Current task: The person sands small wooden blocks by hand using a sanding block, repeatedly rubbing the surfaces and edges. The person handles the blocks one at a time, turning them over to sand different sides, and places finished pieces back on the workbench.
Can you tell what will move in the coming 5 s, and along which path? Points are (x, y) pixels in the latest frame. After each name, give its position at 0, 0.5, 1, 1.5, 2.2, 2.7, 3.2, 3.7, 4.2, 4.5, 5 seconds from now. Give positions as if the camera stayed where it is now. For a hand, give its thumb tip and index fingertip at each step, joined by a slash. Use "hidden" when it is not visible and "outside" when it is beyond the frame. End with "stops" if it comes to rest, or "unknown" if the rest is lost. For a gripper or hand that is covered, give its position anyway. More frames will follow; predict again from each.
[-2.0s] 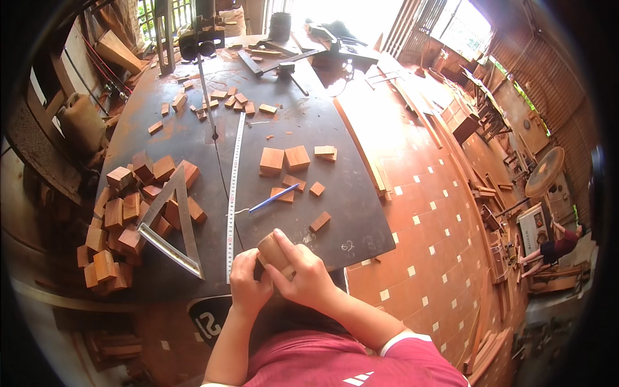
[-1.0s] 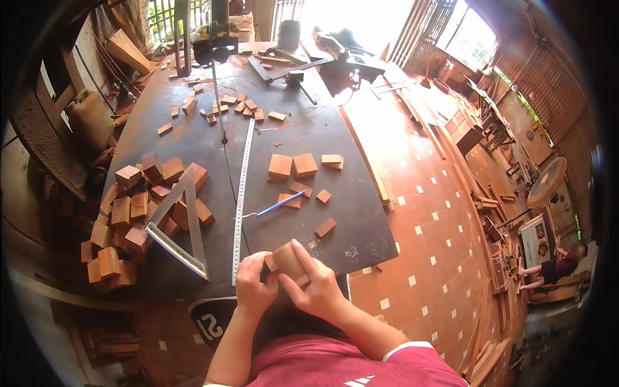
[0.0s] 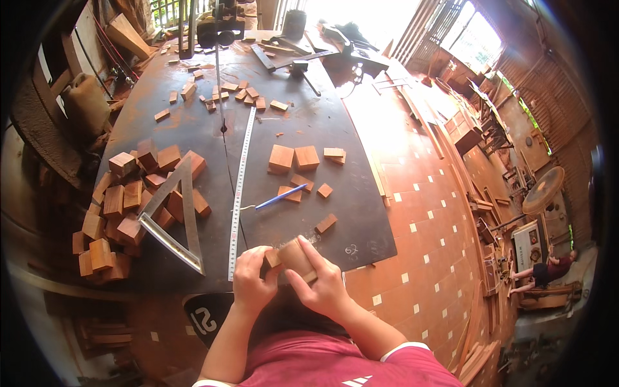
cylindrical sanding block: (297, 258) (291, 251) (287, 241) (285, 244) (320, 262) (321, 306) (323, 301) (330, 288) (331, 281) stops
small brown wooden block: (273, 257) (270, 256) (269, 256) (265, 257) (275, 255) (269, 170) (257, 125) stops
left hand: (274, 265)/(270, 249) (276, 264)/(269, 248) (276, 263)/(269, 247) (274, 262)/(267, 249) (283, 262)/(270, 244) (282, 177)/(266, 153) (273, 224)/(257, 193) (219, 337)/(204, 330) (176, 332)/(174, 328) (114, 279)/(90, 255) (116, 263)/(100, 237)
right hand: (287, 274)/(302, 236) (284, 266)/(298, 228) (280, 256)/(295, 217) (278, 260)/(293, 220) (310, 275)/(330, 241) (311, 317)/(333, 289) (312, 311)/(335, 286) (320, 297)/(341, 276) (321, 289)/(339, 269) stops

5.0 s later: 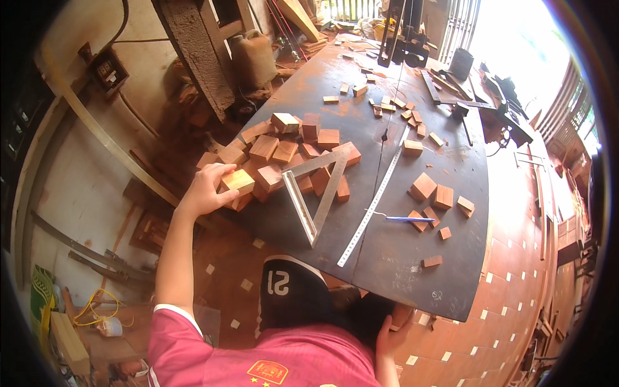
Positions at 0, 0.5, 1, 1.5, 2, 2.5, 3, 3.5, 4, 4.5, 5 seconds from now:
cylindrical sanding block: (400, 315) (396, 316) (410, 314) (406, 286) (407, 283) (406, 280) (408, 274) (410, 279) (401, 286) stops
orange wooden block: (237, 183) (352, 236) (384, 267) stops
left hand: (236, 194)/(233, 167) (349, 253)/(346, 218) (375, 279)/(386, 243) (384, 286)/(390, 256) (384, 288)/(392, 256) (384, 286)/(392, 255) (387, 284)/(387, 251) (373, 286)/(381, 250) (380, 283)/(385, 255) stops
right hand: (388, 318)/(414, 310) (382, 317)/(410, 309) (396, 318)/(429, 303) (394, 293)/(424, 269) (396, 292)/(423, 266) (396, 286)/(423, 261) (396, 282)/(426, 258) (397, 288)/(430, 265) (388, 295)/(419, 269) (392, 294)/(421, 269) (393, 290)/(422, 266)

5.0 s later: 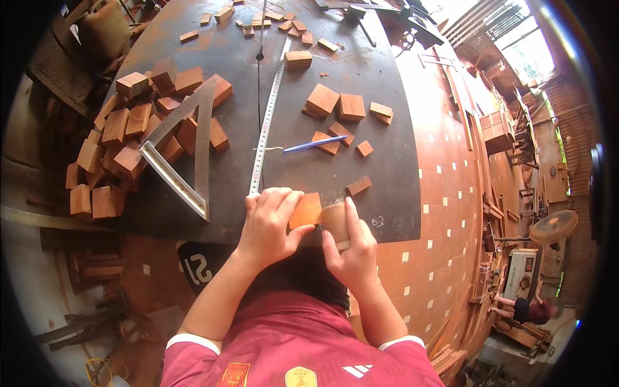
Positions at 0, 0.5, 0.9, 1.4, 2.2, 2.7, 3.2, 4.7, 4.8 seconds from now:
cylindrical sanding block: (335, 223) (332, 209) (328, 214) (329, 203) (331, 214) (329, 201) (326, 208) (332, 231) (329, 215)
right hand: (325, 234)/(349, 197) (320, 220)/(348, 184) (316, 227)/(346, 189) (318, 214)/(347, 178) (320, 224)/(347, 189) (318, 216)/(346, 179) (316, 219)/(343, 182) (319, 242)/(347, 203) (320, 228)/(346, 188)

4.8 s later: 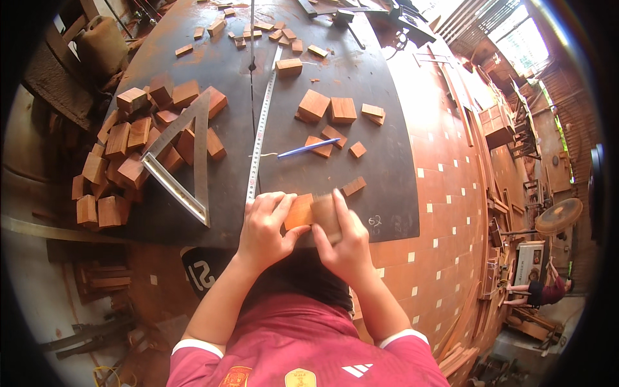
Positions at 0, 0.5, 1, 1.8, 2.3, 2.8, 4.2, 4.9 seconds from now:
cylindrical sanding block: (325, 216) (322, 199) (318, 203) (324, 203) (321, 199) (320, 209) (320, 235) (332, 235)
orange wooden block: (299, 212) (297, 210) (295, 213) (297, 208) (296, 208) (295, 210) (292, 214) (300, 227)
left hand: (303, 228)/(294, 196) (303, 227)/(293, 197) (302, 228)/(293, 197) (302, 225)/(290, 194) (300, 225)/(290, 194) (299, 225)/(289, 195) (296, 227)/(286, 198) (296, 250)/(303, 201)
right hand: (317, 229)/(339, 189) (314, 216)/(336, 177) (309, 213)/(332, 176) (313, 211)/(337, 176) (312, 210)/(333, 174) (311, 221)/(334, 182) (307, 246)/(331, 209) (321, 247)/(351, 209)

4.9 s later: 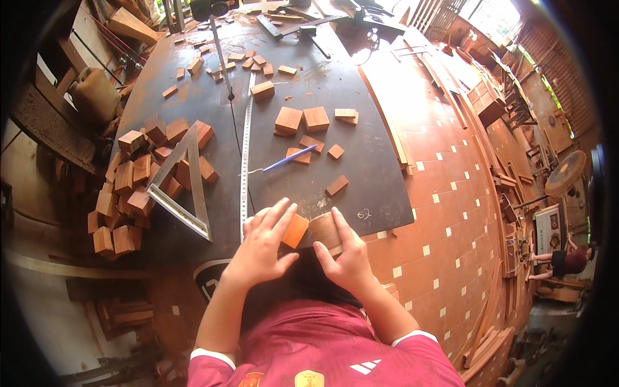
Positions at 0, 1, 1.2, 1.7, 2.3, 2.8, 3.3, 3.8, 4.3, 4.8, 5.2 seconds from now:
cylindrical sanding block: (324, 232) (315, 230) (309, 214) (295, 204) (325, 213) (308, 214) (323, 217) (335, 210) (311, 205) (309, 210) (310, 212)
orange wooden block: (294, 230) (293, 224) (290, 224) (272, 220) (290, 224) stops
left hand: (295, 253)/(292, 205) (301, 240)/(284, 207) (299, 241)/(283, 207) (280, 230)/(271, 202) (296, 240)/(283, 205) (299, 239)/(284, 208) stops
right hand: (316, 246)/(338, 205) (310, 242)/(322, 203) (303, 229)/(316, 190) (287, 223)/(305, 186) (318, 230)/(335, 202) (305, 226)/(321, 194) (333, 202)/(320, 197) (349, 193)/(323, 203) (308, 221)/(315, 191) (316, 228)/(310, 196) (319, 227)/(309, 196)

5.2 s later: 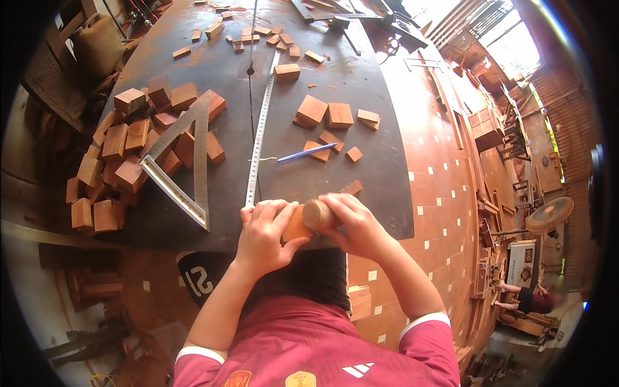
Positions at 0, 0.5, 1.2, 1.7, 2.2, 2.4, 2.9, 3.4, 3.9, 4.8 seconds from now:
cylindrical sanding block: (318, 215) (320, 233) (315, 209) (312, 225) (314, 237) (320, 214) (319, 212) (319, 222) (314, 225) (315, 219)
right hand: (324, 230)/(321, 198) (326, 248)/(321, 215) (321, 228)/(320, 195) (321, 240)/(316, 209) (306, 251)/(321, 219) (312, 224)/(328, 202) (312, 220)/(324, 204) (307, 232)/(329, 214) (301, 239)/(330, 212) (299, 232)/(329, 211)

